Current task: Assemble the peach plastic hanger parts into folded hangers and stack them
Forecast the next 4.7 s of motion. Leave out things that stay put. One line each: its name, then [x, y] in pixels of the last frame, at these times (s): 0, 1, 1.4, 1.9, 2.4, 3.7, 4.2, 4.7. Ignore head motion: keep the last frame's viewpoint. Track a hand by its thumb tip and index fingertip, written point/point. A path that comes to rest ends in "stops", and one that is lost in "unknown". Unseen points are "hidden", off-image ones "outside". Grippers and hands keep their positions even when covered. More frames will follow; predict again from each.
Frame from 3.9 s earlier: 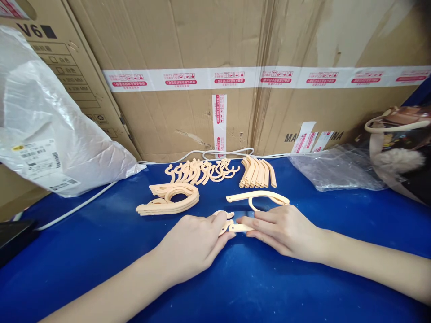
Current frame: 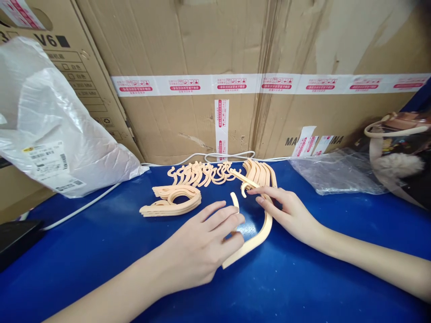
peach folding hanger with hook: [263, 215] [264, 217] [263, 217] [262, 215] [255, 225] [264, 277] [257, 260] [262, 257]
small peach hanger clip: [235, 205] [249, 220] [248, 222] hidden hidden [240, 245] [245, 237] [248, 231]
small peach hanger clip: [222, 216] [222, 216] [222, 216] [222, 216] hidden [211, 216] [272, 201] [275, 213]
left hand: [225, 241]/[238, 240] [224, 240]/[254, 237] [246, 255]/[250, 244] [241, 252]/[253, 245] [241, 253]/[252, 246] [256, 287]/[252, 257] [237, 241]/[249, 238] [250, 251]/[251, 244]
right hand: [257, 198]/[248, 195] [257, 199]/[252, 199] [256, 200]/[252, 200] [254, 204]/[249, 203] [257, 221]/[248, 228] [225, 207]/[229, 208] [272, 183]/[272, 190] [263, 220]/[270, 222]

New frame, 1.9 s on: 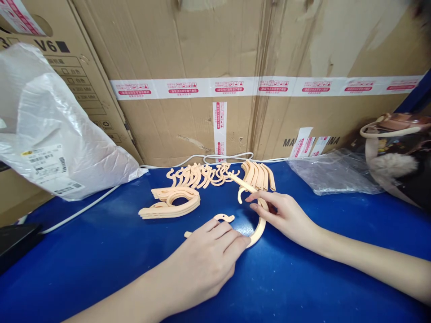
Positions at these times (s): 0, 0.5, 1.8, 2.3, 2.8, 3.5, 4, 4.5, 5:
peach folding hanger with hook: [259, 215] [252, 226] [262, 276] [255, 260] [260, 257] [226, 231] [226, 230] [227, 227] [222, 226]
small peach hanger clip: hidden hidden [238, 245] [243, 237] [246, 232] [234, 210] [233, 210] hidden hidden
small peach hanger clip: [219, 218] hidden [210, 217] [269, 202] [272, 214] [279, 222] [271, 201] [260, 211] [259, 218]
left hand: [239, 252]/[251, 246] [239, 253]/[250, 246] [254, 287]/[250, 258] [235, 242]/[247, 239] [248, 252]/[249, 244] [219, 212]/[226, 216] [225, 213]/[228, 215] [243, 240]/[249, 222] [248, 242]/[247, 239]
right hand: [252, 205]/[247, 204] [254, 222]/[246, 228] [224, 209]/[227, 209] [269, 184]/[270, 191] [260, 220]/[267, 222] [270, 230]/[275, 237] [267, 207]/[260, 211] [260, 210]/[268, 224] [259, 218]/[261, 229]

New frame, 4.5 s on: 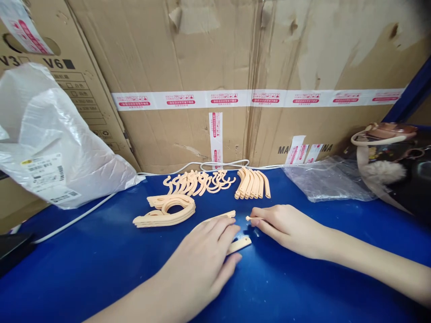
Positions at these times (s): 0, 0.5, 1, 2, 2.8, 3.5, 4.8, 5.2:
peach folding hanger with hook: [219, 235] [214, 234] [213, 232] [212, 234] [219, 247] [222, 255] [228, 263] [236, 261]
small peach hanger clip: [251, 219] [249, 226] [252, 235] [256, 245] [264, 245] [253, 231] hidden [243, 232]
left hand: [233, 249]/[240, 231] [238, 251]/[238, 248] [237, 249]/[235, 249] [235, 250]/[236, 253] [226, 241]/[229, 237] [222, 240]/[229, 238] [225, 240]/[230, 233] [211, 253]/[240, 232]
right hand: [251, 218]/[259, 232] [249, 226]/[253, 237] [251, 236]/[254, 250] [250, 246]/[245, 237] [259, 251]/[259, 252] [257, 258]/[259, 252] [265, 260]/[248, 275] [255, 240]/[248, 240]

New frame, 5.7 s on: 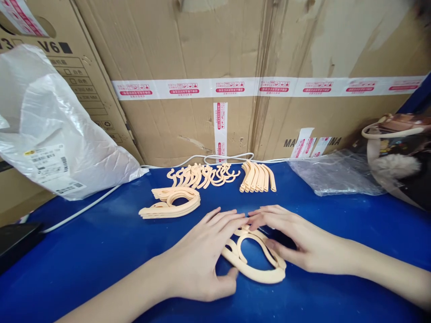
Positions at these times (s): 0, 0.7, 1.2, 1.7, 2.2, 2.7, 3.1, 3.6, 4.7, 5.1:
peach folding hanger with hook: [253, 254] [247, 232] [244, 226] [174, 187] [174, 194] stops
left hand: [230, 268]/[251, 223] [245, 261]/[247, 206] [247, 251]/[246, 203] [177, 196]/[175, 171] [172, 203]/[174, 180] [175, 202]/[176, 181] [172, 204]/[174, 180] [172, 208]/[173, 181] [169, 203]/[172, 177] [150, 193]/[153, 183]
right hand: [265, 242]/[250, 233] [263, 225]/[270, 233] [267, 215]/[276, 232] [263, 257]/[243, 222] stops

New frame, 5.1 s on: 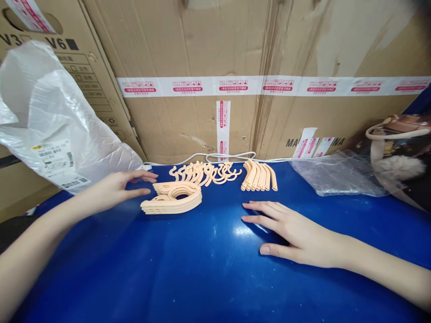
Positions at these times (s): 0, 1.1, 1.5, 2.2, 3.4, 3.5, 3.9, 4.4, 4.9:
pair of curved peach hanger arms: [271, 175] [271, 175] [271, 175] [271, 175] [271, 175] [271, 175] [269, 175] [284, 179] [281, 226]
left hand: [153, 188]/[156, 180] [157, 190]/[160, 178] [144, 210]/[147, 201] [154, 211]/[150, 210] unknown

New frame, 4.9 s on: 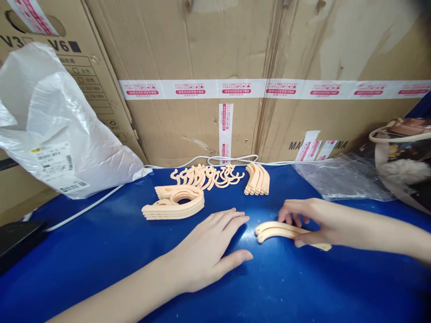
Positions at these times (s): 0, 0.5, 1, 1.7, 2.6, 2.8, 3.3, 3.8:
pair of curved peach hanger arms: [290, 233] [256, 252] [258, 253] [256, 251] [261, 257] [258, 256] [255, 256] [255, 256]
peach plastic hanger hook: hidden hidden [235, 178] hidden [262, 213] [265, 212] stops
left hand: [252, 256]/[252, 221] [243, 260]/[237, 251] [244, 258]/[236, 251] [242, 258]/[232, 250] [248, 265]/[235, 254] [244, 260]/[237, 255] [212, 187]/[199, 197] [188, 173]/[170, 176]
right hand: [292, 238]/[287, 231] [265, 267]/[259, 252] [256, 218]/[254, 215] [214, 182]/[222, 182] [265, 229]/[278, 231] stops

